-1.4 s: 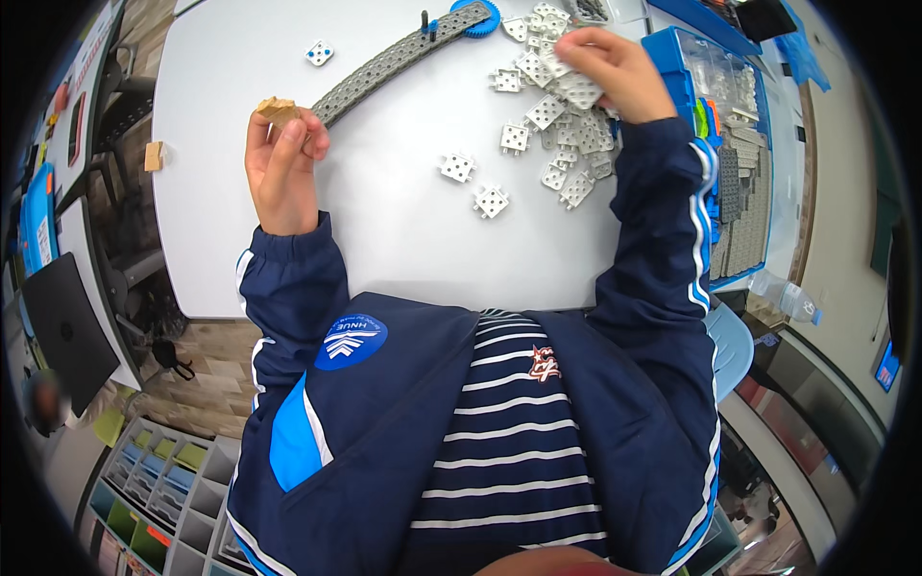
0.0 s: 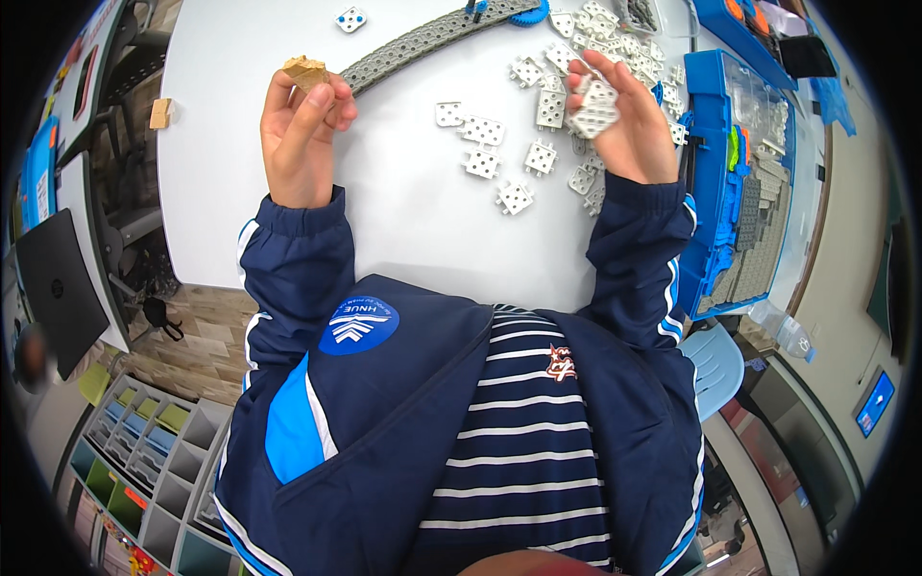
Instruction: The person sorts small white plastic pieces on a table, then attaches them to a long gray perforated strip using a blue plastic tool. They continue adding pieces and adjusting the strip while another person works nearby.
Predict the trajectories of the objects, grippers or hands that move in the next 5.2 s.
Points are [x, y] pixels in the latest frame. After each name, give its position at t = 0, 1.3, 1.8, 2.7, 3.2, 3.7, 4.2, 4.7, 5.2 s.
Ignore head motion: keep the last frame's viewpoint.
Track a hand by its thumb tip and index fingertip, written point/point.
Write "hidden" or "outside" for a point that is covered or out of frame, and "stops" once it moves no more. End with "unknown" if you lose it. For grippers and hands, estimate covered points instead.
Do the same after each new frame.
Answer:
tan biscuit piece: [304, 71] [289, 85] [293, 89] [287, 92] [288, 94] [294, 92] [299, 92] [333, 85] [325, 81]
handful of white plastic connectors: [592, 108] hidden hidden hidden [753, 84] hidden hidden hidden hidden
small white plastic connector: hidden hidden hidden hidden [671, 133] [682, 114] [694, 92] hidden hidden
left hand: [318, 92]/[316, 71] [304, 100]/[307, 83] [307, 107]/[310, 86] [300, 112]/[303, 90] [303, 113]/[304, 89] [309, 111]/[310, 90] [314, 107]/[313, 89] [346, 102]/[337, 92] [338, 99]/[329, 92]
right hand: [621, 71]/[584, 49] [736, 65]/[733, 80] [689, 37]/[710, 67] [723, 43]/[728, 74] [770, 47]/[750, 63] [619, 67]/[618, 52] [692, 102]/[683, 89] unknown

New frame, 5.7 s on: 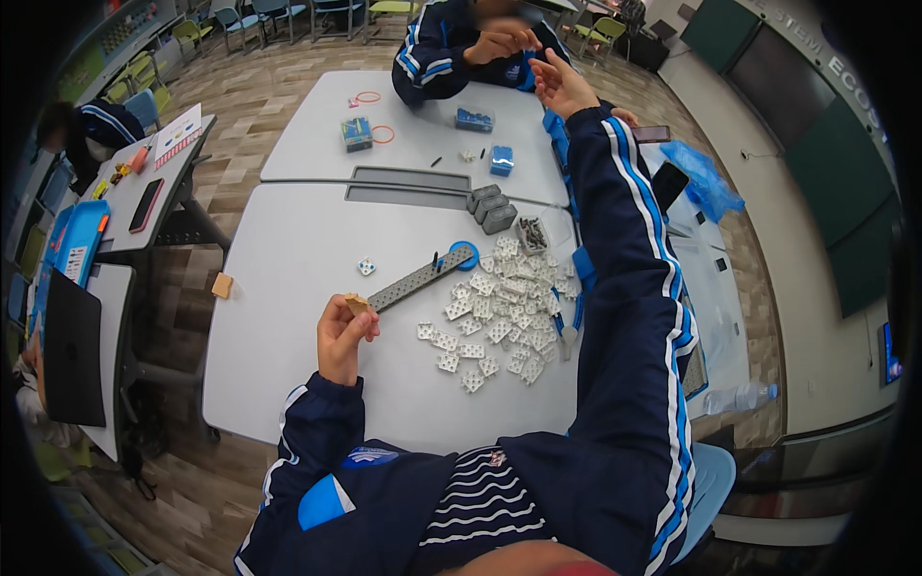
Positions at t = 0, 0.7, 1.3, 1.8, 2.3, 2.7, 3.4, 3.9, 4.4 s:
tan biscuit piece: [356, 304] [414, 327] [407, 327] [402, 327] [401, 330] [401, 329] [407, 332] [414, 337] [416, 339]
handful of white plastic connectors: [536, 271] [536, 271] [515, 278] [645, 230] [626, 242] hidden hidden hidden hidden
left hand: [364, 314]/[359, 309] [418, 341]/[419, 325] [413, 341]/[416, 325] [409, 341]/[410, 327] [407, 344]/[407, 329] [408, 344]/[408, 330] [412, 349]/[412, 335] [418, 353]/[413, 337] [418, 354]/[413, 340]
right hand: [546, 51]/[531, 62] [510, 291]/[543, 256] [499, 285]/[509, 274] [659, 226]/[647, 226] [631, 234]/[624, 242] [613, 232]/[614, 231] [577, 169]/[579, 168] [512, 184]/[526, 176] [517, 183]/[520, 176]

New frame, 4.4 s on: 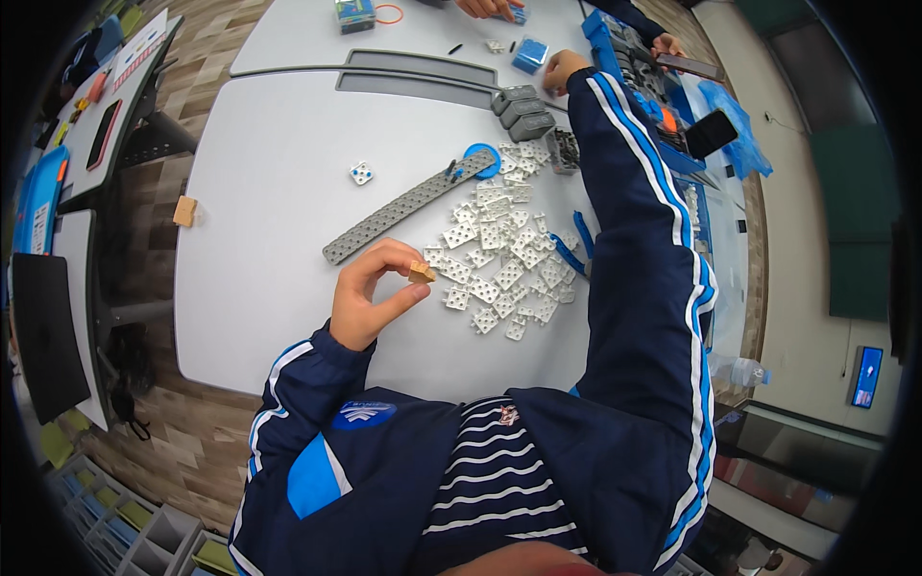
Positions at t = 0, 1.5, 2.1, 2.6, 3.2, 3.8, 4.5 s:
tan biscuit piece: [422, 272] [569, 575] hidden hidden hidden hidden hidden
handful of white plastic connectors: hidden [528, 251] [528, 251] [534, 245] [675, 181] [654, 193] hidden
handful of white plastic connectors: hidden [467, 233] [467, 233] [495, 240] [488, 244] stops
left hand: [423, 292]/[418, 274] [546, 538]/[563, 540] [473, 274]/[483, 215] [490, 266]/[496, 226] [494, 252]/[483, 235] [495, 249]/[485, 228] [502, 268]/[502, 234]
right hand: [543, 85]/[548, 78] [658, 187]/[659, 179] [480, 284]/[526, 229] [520, 236]/[531, 227] [688, 166]/[677, 163] [670, 171]/[659, 156] [616, 193]/[624, 178]

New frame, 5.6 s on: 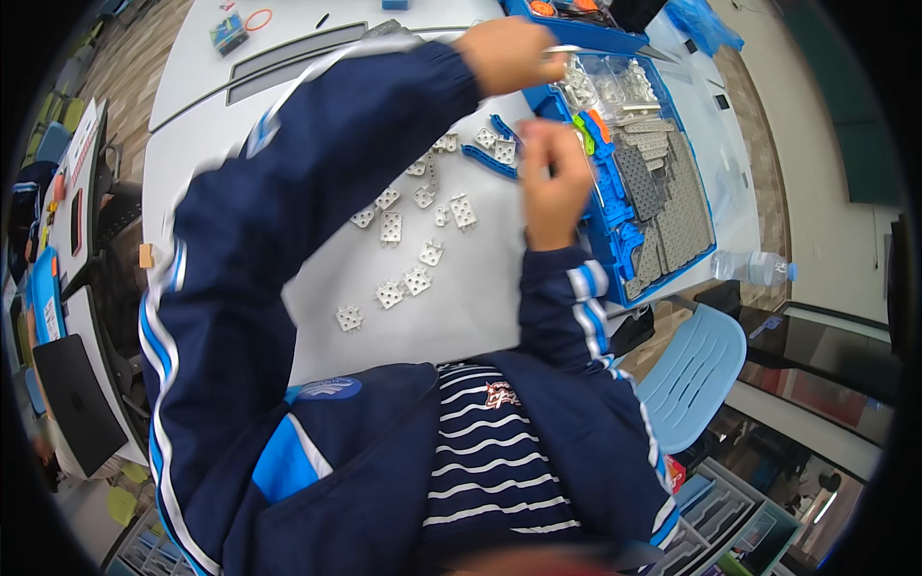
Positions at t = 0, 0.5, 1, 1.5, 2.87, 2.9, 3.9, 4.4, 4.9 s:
handful of white plastic connectors: [559, 56] [631, 85] hidden hidden hidden hidden hidden hidden hidden
handful of white plastic connectors: hidden hidden [416, 143] [397, 125] [530, 108] [560, 95] [557, 68] hidden hidden
handful of white plastic connectors: hidden hidden hidden [359, 211] [386, 174] [383, 169] [385, 168] [588, 62] [634, 78]
handful of white plastic connectors: hidden hidden hidden hidden [458, 205] [458, 205] [458, 205] [425, 205] [417, 204]
left hand: [559, 63]/[534, 60] [634, 96]/[616, 76] [627, 56]/[598, 44] [399, 295]/[334, 215] [394, 184]/[379, 169] [394, 182]/[379, 168] [396, 178]/[378, 163] [602, 77]/[581, 49] [633, 75]/[622, 69]
right hand: [527, 131]/[523, 129] [490, 152]/[491, 151] [481, 160]/[487, 157] [384, 130]/[399, 81] [534, 58]/[526, 73] [573, 45]/[566, 57] [559, 104]/[571, 88] [399, 226]/[410, 170] [394, 224]/[403, 171]

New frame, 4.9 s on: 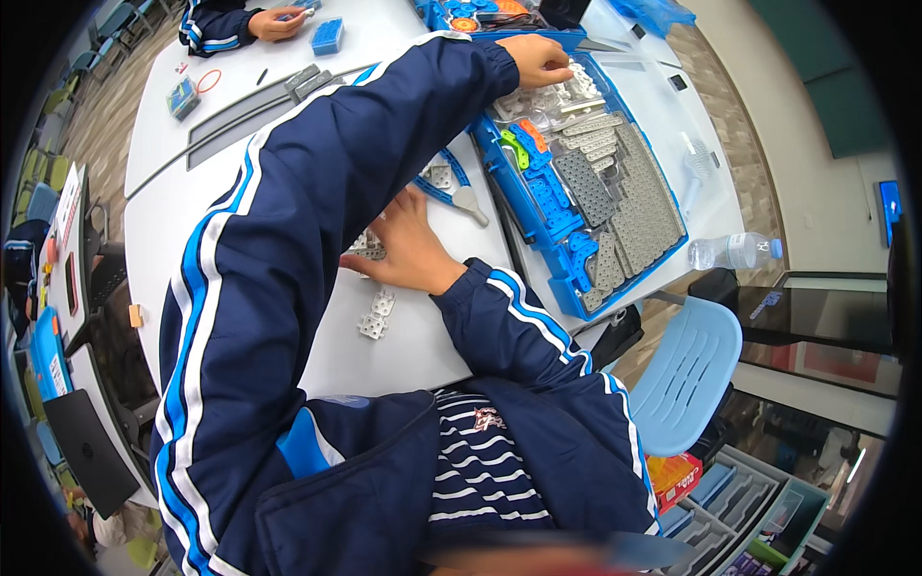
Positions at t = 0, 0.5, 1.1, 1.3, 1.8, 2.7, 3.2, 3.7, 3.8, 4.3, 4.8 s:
handful of white plastic connectors: [367, 245] [341, 267] [389, 224] [406, 210] [631, 40] hidden hidden hidden hidden hidden hidden
handful of white plastic connectors: hidden hidden [369, 311] [369, 311] [383, 290] [324, 278] [320, 277] [315, 276] [312, 274] [314, 262] [317, 270]
handful of white plastic connectors: hidden hidden hidden hidden hidden [420, 168] [431, 167] [369, 159] [350, 172] [330, 210] [337, 235]
left hand: [570, 73]/[560, 69] [550, 119]/[561, 84] [358, 264]/[364, 232] [391, 356]/[368, 288] [419, 316]/[424, 281] [400, 285]/[391, 277] [378, 279]/[368, 262] [358, 281]/[322, 219] [354, 276]/[312, 216] [354, 259]/[322, 209] [345, 264]/[322, 233]
right hand: [344, 268]/[347, 215] [336, 296]/[332, 256] [358, 246]/[361, 232] [374, 210]/[380, 205] [611, 28]/[611, 39] [433, 199]/[437, 178] [439, 168]/[448, 154] [381, 159]/[374, 141] [363, 178]/[353, 157] [334, 234]/[324, 186] [333, 244]/[354, 230]

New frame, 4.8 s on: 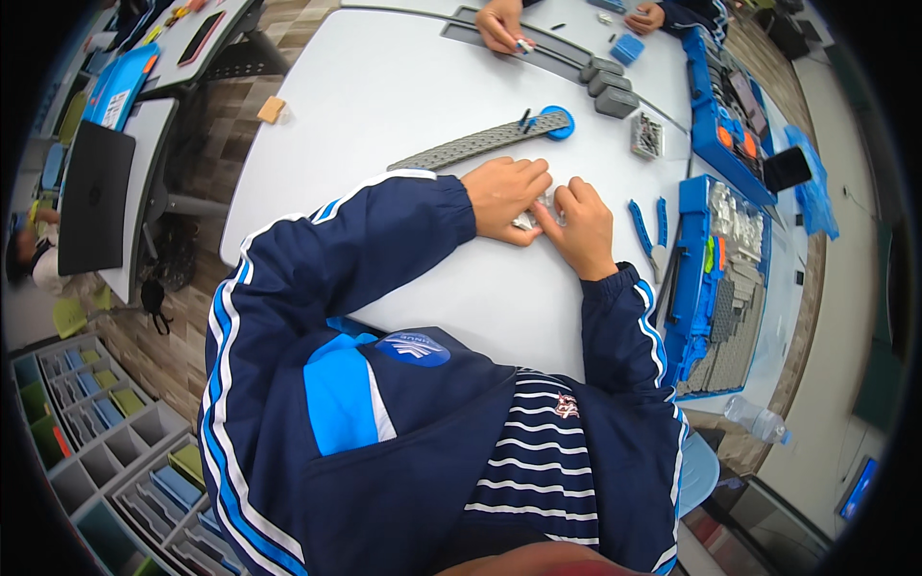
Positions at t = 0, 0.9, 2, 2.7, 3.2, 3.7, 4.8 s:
handful of white plastic connectors: [524, 219] [521, 210] [519, 199] [768, 218] [758, 231] [755, 219] hidden
white perforated plastic connector: hidden hidden [586, 255] [564, 251] [560, 249] [556, 248] hidden
left hand: [534, 229]/[536, 191] [529, 211]/[528, 196] [526, 201]/[516, 189] [771, 229]/[765, 206] [754, 240]/[758, 225] [745, 229]/[751, 219] [478, 176]/[484, 123]
right hand: [536, 206]/[562, 211] [562, 198]/[573, 222] [785, 222]/[772, 219] [553, 242]/[561, 235] [545, 244]/[556, 227] [549, 242]/[557, 227] [724, 223]/[727, 221]

